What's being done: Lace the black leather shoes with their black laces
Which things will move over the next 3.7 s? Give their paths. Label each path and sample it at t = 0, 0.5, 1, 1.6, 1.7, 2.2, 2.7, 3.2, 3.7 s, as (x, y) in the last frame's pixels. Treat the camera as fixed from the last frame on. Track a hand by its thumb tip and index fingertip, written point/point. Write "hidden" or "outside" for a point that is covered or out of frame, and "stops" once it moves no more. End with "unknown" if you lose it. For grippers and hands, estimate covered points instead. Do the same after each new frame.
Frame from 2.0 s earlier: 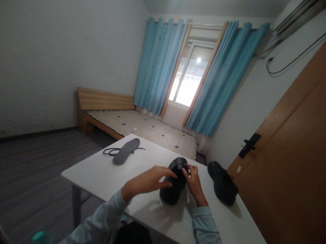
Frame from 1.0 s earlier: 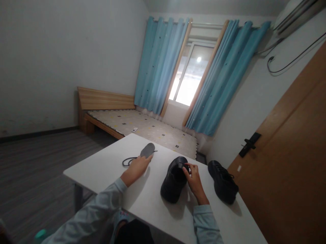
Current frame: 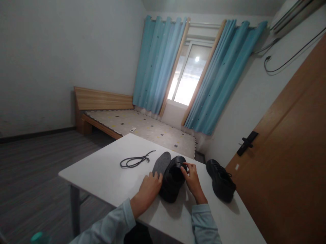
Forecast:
gray insole: (159, 169) (158, 170) (158, 171) (158, 171) (159, 171) (158, 173) (162, 165) (172, 189) (181, 180)
left hand: (157, 182)/(161, 176) (157, 189)/(162, 178) (157, 161)/(155, 156) (163, 157)/(162, 154) (164, 155)/(165, 151) (166, 152)/(171, 153) (171, 143)/(175, 145) (185, 154)/(191, 158) (181, 172)/(181, 175)

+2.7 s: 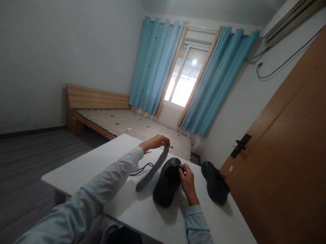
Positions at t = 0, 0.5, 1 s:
gray insole: (155, 169) (164, 196) (174, 184)
left hand: (165, 145)/(169, 147) (179, 157)/(185, 161) (175, 176)/(175, 179)

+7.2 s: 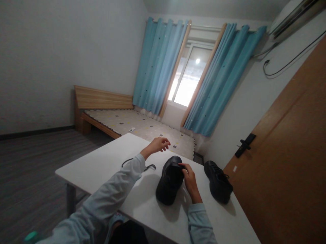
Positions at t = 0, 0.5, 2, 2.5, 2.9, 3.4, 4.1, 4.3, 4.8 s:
black shoelace: (139, 165) (135, 162) (132, 161) (132, 161) (132, 161) (132, 161) (134, 162) (134, 162) (138, 162)
left hand: (169, 144)/(170, 146) (152, 153)/(154, 153) (166, 159)/(167, 159) (166, 158)/(166, 159) (166, 158)/(167, 159) (167, 158)/(169, 158) (169, 156)/(171, 156) (171, 157)/(173, 159) (171, 154)/(171, 156)
right hand: (183, 169)/(179, 165) (183, 171)/(177, 165) (172, 165)/(169, 158) (172, 164)/(171, 155) (172, 159)/(171, 160) (172, 159)/(170, 160) (174, 158)/(171, 159) (175, 158)/(173, 159) (179, 159)/(177, 157)

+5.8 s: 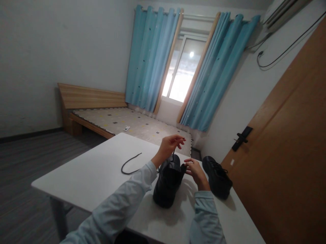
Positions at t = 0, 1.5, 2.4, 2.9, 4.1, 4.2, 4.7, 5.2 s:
black shoelace: (140, 169) (143, 168) (144, 168) (144, 168) (150, 168) stops
left hand: (184, 139)/(185, 140) (180, 163)/(179, 164) (179, 163)/(178, 165) (181, 163)/(182, 160) (141, 149)/(142, 147) (139, 149)/(141, 148) (139, 151)/(140, 150) (146, 148)/(147, 148)
right hand: (186, 166)/(185, 161) (185, 166)/(184, 162) (180, 164)/(182, 168) (181, 164)/(181, 170) (196, 153)/(194, 160) (195, 152)/(194, 160) (191, 155)/(192, 161) (189, 155)/(190, 160)

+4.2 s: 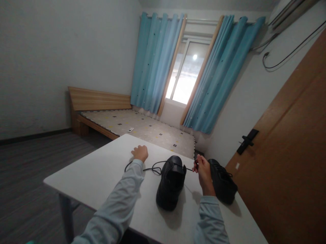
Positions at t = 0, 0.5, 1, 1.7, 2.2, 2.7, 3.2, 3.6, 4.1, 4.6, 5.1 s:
black shoelace: (154, 168) (154, 168) (155, 168) (158, 163) (159, 163) (159, 162) (169, 162) (181, 155) (178, 152) (183, 141) (184, 135)
left hand: (143, 150)/(144, 149) (142, 152)/(143, 151) (150, 149)/(150, 149) (188, 166)/(188, 165) (190, 167)/(189, 162) (189, 166)/(187, 163) (187, 160)/(186, 158) (182, 150)/(180, 149) (191, 137)/(189, 135) (198, 111)/(197, 110) (200, 96)/(199, 95)
right hand: (198, 154)/(197, 162) (194, 156)/(195, 163) (192, 157)/(193, 162) (190, 155)/(191, 159) (189, 155)/(188, 158) (190, 155)/(189, 159) (191, 154)/(188, 156) (178, 165)/(179, 159) (178, 166)/(180, 161) (180, 164)/(181, 164) (186, 161)/(182, 164)

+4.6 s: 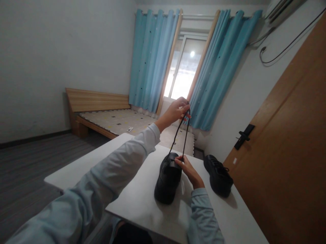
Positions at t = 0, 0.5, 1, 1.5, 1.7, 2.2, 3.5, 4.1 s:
black shoelace: (176, 137) (178, 131) (178, 140) (155, 160) (156, 160) (154, 163) (157, 157) (166, 153)
left hand: (190, 107)/(189, 106) (192, 93)/(191, 91) (180, 120)/(178, 119) (163, 142)/(162, 142) (166, 150)/(166, 150) (164, 156)/(165, 157) (157, 150)/(161, 149) (162, 149)/(166, 146)
right hand: (176, 159)/(177, 159) (181, 157)/(178, 159) (182, 154)/(186, 152) (172, 155)/(172, 157) (170, 159)/(170, 158) (170, 161)/(169, 159) (172, 158)/(171, 159) (184, 152)/(184, 154)

